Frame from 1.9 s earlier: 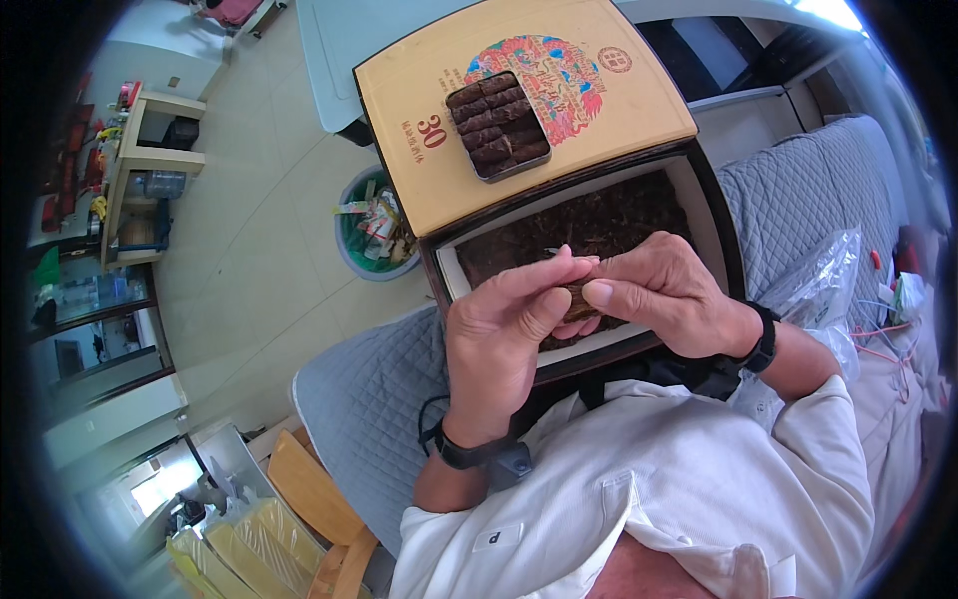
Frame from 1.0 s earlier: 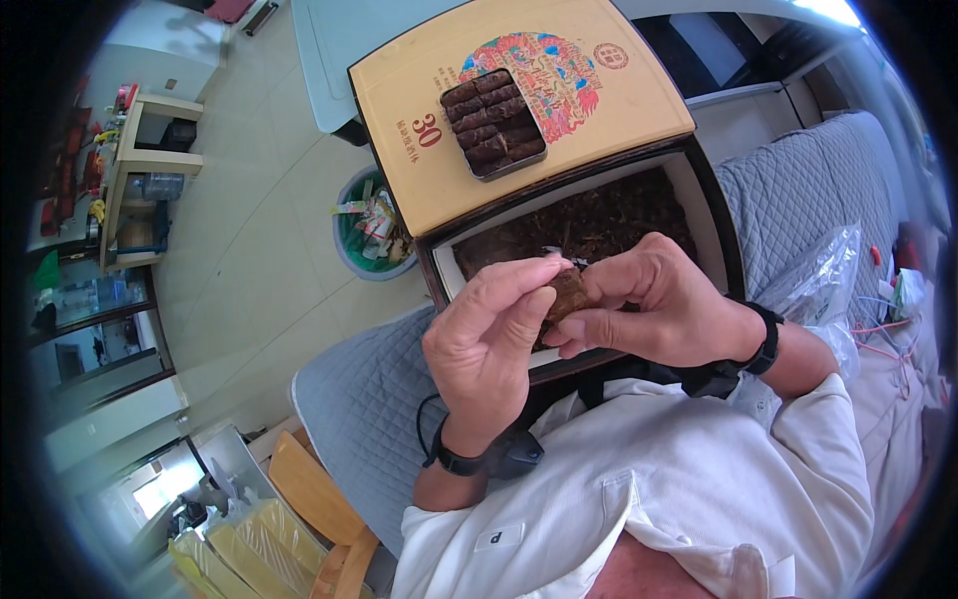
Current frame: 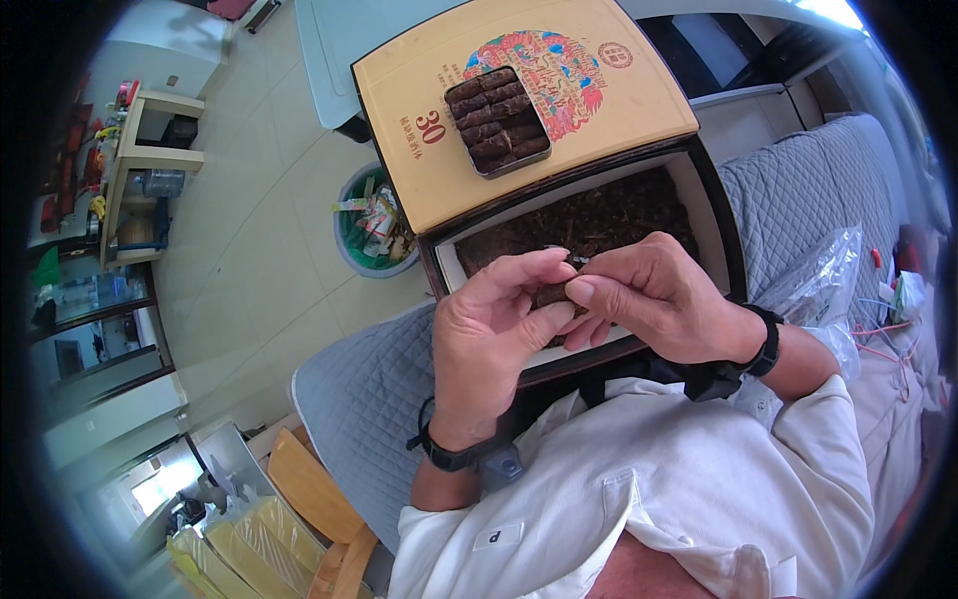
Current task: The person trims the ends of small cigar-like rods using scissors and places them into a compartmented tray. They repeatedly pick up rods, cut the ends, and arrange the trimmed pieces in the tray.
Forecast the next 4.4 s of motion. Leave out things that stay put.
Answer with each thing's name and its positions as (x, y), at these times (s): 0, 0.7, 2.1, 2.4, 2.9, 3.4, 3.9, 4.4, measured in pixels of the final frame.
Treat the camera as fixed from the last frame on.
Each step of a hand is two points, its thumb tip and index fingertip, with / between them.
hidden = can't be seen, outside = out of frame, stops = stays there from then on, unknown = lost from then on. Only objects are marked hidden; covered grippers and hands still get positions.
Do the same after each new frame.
hand-rolled brown cigar: (554, 294) (568, 287) (562, 284) (566, 284) (555, 294) (568, 279) (557, 290) (578, 300)
left hand: (565, 309)/(558, 252) (556, 288)/(558, 260) (549, 287)/(551, 257) (554, 293)/(558, 267) (576, 294)/(569, 258) (561, 298)/(560, 258) (577, 302)/(561, 248) (566, 297)/(566, 272)
right hand: (580, 286)/(567, 316) (572, 315)/(577, 331) (571, 307)/(578, 325) (577, 312)/(583, 325) (581, 283)/(577, 309) (587, 289)/(590, 313) (587, 288)/(588, 306) (593, 317)/(583, 294)

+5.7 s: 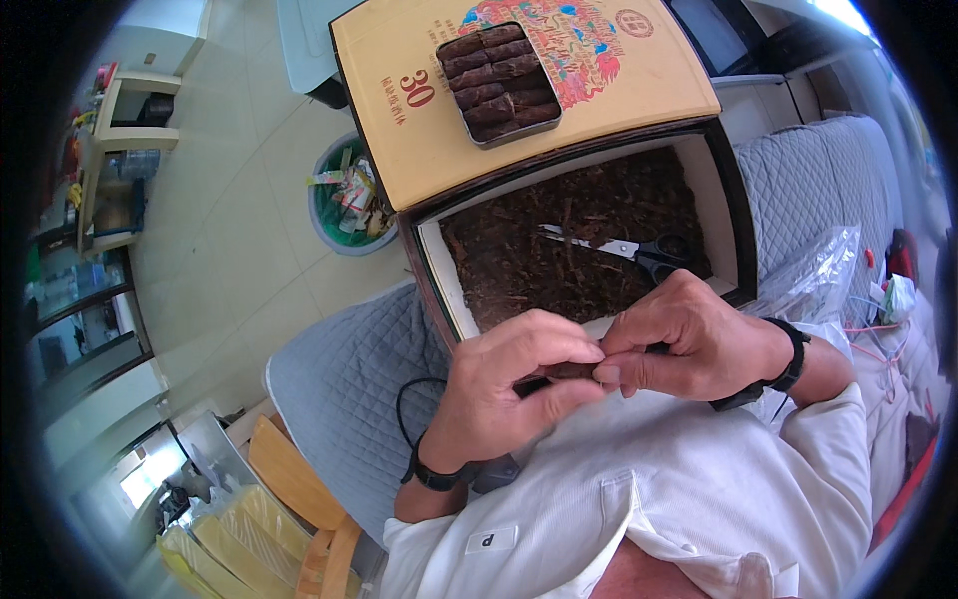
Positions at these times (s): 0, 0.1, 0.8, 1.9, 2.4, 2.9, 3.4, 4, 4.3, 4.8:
hand-rolled brown cigar: (560, 373) (553, 375) (441, 295) (554, 278) (560, 289) (577, 292) (576, 284) (588, 285) (589, 279) (609, 273)
dark tobacco wrapper leaf: hidden hidden hidden (575, 265) (595, 266) (602, 298) (595, 296) (614, 288) (612, 282) (633, 276)
left hand: (597, 390)/(589, 354) (586, 380)/(581, 352) (432, 306)/(417, 293) (558, 295)/(555, 275) (552, 297)/(550, 288) (571, 300)/(573, 288) (573, 295)/(579, 282) (582, 299)/(584, 288) (587, 299)/(592, 290) (608, 294)/(606, 284)
right hand: (613, 374)/(612, 372) (609, 372)/(609, 371) (546, 244)/(529, 230) (584, 286)/(580, 287) (606, 277)/(598, 258) (607, 319)/(607, 295) (602, 312)/(611, 301) (609, 306)/(589, 278) (637, 270)/(619, 264) (662, 258)/(642, 254)

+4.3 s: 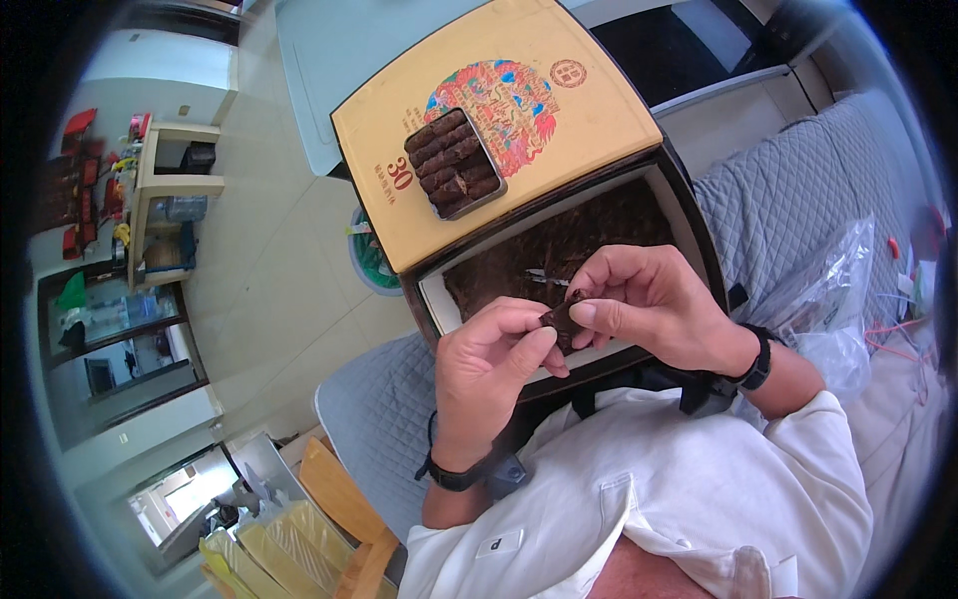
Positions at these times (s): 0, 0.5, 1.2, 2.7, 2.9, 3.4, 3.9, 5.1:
dark tobacco wrapper leaf: (566, 320) (579, 315) (572, 351) (557, 360) (566, 359) (572, 332) (571, 334) (565, 345)
left hand: (546, 336)/(552, 328) (555, 332)/(558, 323) (592, 370)/(583, 367) (570, 383)/(558, 373) (573, 383)/(562, 372) (563, 372)/(555, 376) (555, 374)/(550, 389) (552, 381)/(549, 390)
right hand: (582, 310)/(573, 304) (602, 298)/(590, 294) (587, 347)/(569, 332) (553, 357)/(543, 310) (563, 345)/(573, 334) (590, 301)/(579, 301) (593, 298)/(583, 281) (590, 329)/(594, 337)

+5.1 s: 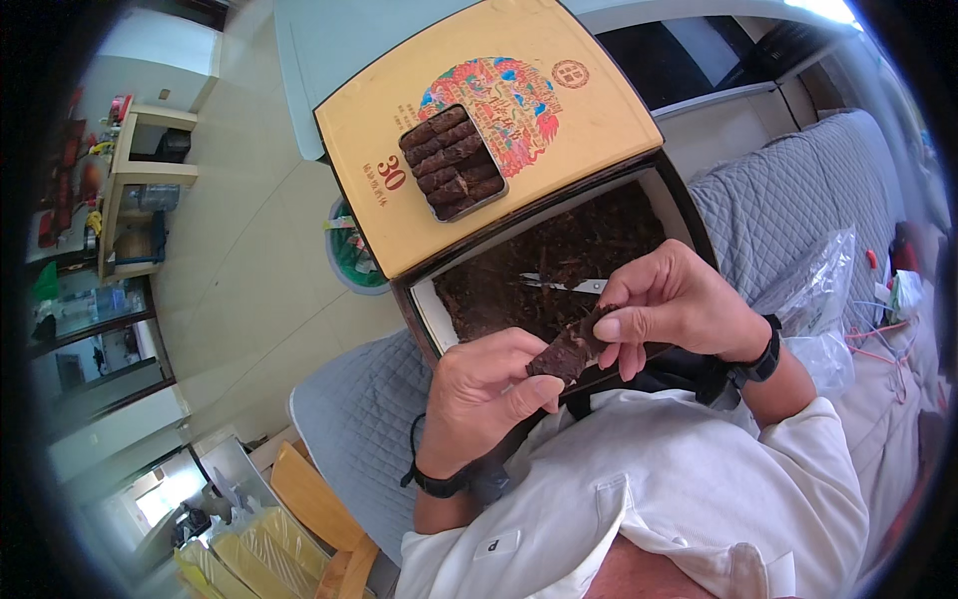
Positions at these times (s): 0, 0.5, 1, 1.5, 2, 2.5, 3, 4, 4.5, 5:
hand-rolled brown cigar: hidden hidden hidden hidden (556, 359) (559, 330) (562, 318) (569, 332) (561, 335) (559, 333)
dark tobacco wrapper leaf: (573, 346) (574, 334) (579, 344) (579, 342) (569, 359) (566, 340) (581, 323) (581, 337) (580, 352) (589, 337)
left hand: (560, 383)/(553, 392) (555, 382)/(551, 393) (563, 385)/(558, 393) (557, 386)/(556, 393) (547, 366)/(567, 375) (552, 334)/(552, 314) (546, 327)/(545, 311) (562, 329)/(565, 315) (550, 327)/(547, 316) (561, 337)/(551, 326)
right hand: (602, 329)/(602, 337) (606, 288)/(607, 300) (597, 309)/(587, 294) (604, 301)/(593, 286) (602, 351)/(556, 327) (578, 341)/(564, 340) (564, 344)/(567, 352) (573, 357)/(582, 365) (567, 355)/(591, 371) (567, 359)/(590, 366)

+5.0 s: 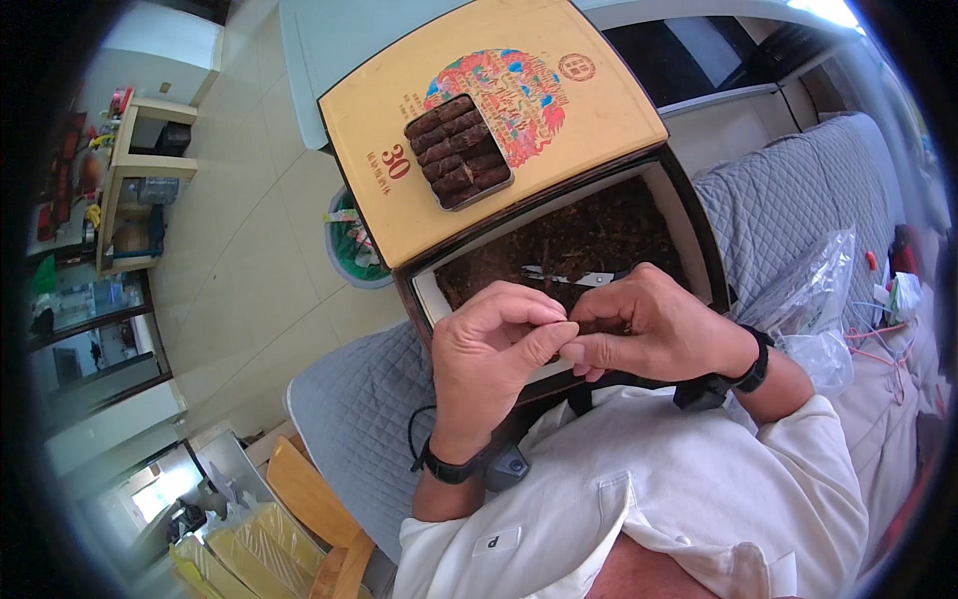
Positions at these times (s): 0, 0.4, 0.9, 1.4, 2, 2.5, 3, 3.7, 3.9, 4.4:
hand-rolled brown cigar: (566, 324) (564, 322) (565, 310) (570, 304) (557, 304) (563, 313) (550, 320) (559, 322) (563, 330) (535, 339)
dark tobacco wrapper leaf: (596, 328) (588, 343) (589, 338) (574, 342) (563, 330) (567, 337) (573, 356) (560, 343) (563, 356) (561, 362)
left hand: (567, 328)/(557, 317) (543, 314)/(548, 302) (553, 322)/(556, 296) (561, 330)/(559, 302) (542, 316)/(538, 293) (553, 320)/(548, 291) (560, 334)/(546, 273) (546, 323)/(546, 299) (553, 331)/(554, 309) (562, 346)/(552, 283)
right hand: (573, 350)/(595, 358) (575, 340)/(601, 358) (569, 313)/(564, 332) (565, 328)/(553, 332) (549, 355)/(562, 366) (559, 368)/(570, 373) (569, 320)/(558, 356) (557, 370)/(557, 373) (565, 360)/(561, 372) (562, 328)/(558, 357)

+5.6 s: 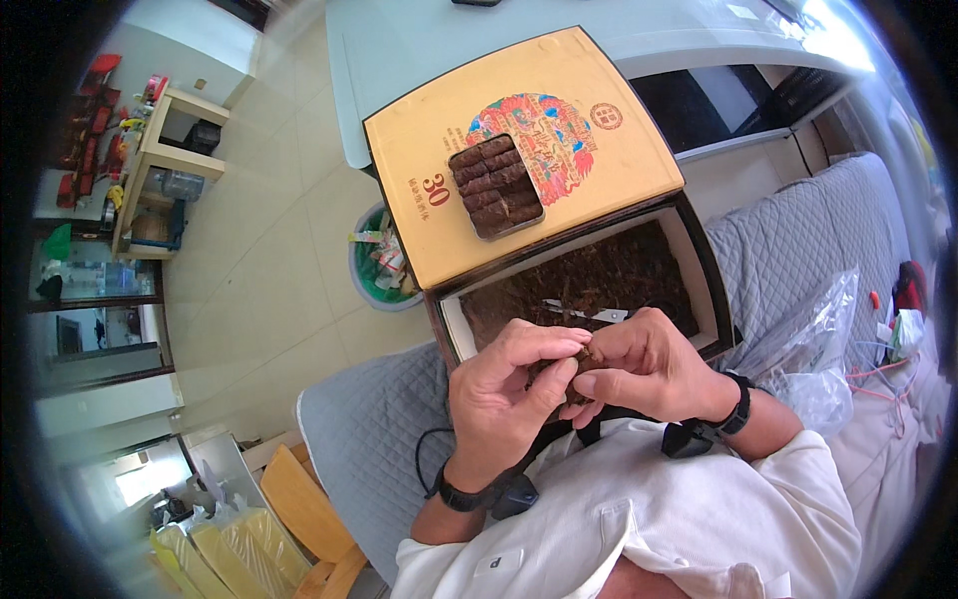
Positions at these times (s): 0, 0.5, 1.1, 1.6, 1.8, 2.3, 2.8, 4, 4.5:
dark tobacco wrapper leaf: (576, 385) (580, 380) (575, 365) (579, 379) (581, 384) (582, 382) hidden hidden hidden
left hand: (570, 366)/(576, 337) (575, 369)/(570, 310) (565, 357)/(564, 335) (574, 369)/(572, 347) (580, 372)/(576, 338) (574, 377)/(579, 339) (560, 360)/(561, 335) (565, 365)/(570, 338) (562, 366)/(563, 339)
right hand: (577, 376)/(578, 397) (581, 352)/(572, 378) (568, 386)/(564, 393) (574, 382)/(571, 394) (577, 354)/(568, 388) (583, 356)/(568, 384) (565, 380)/(566, 392) (578, 363)/(571, 388) (571, 376)/(576, 397)

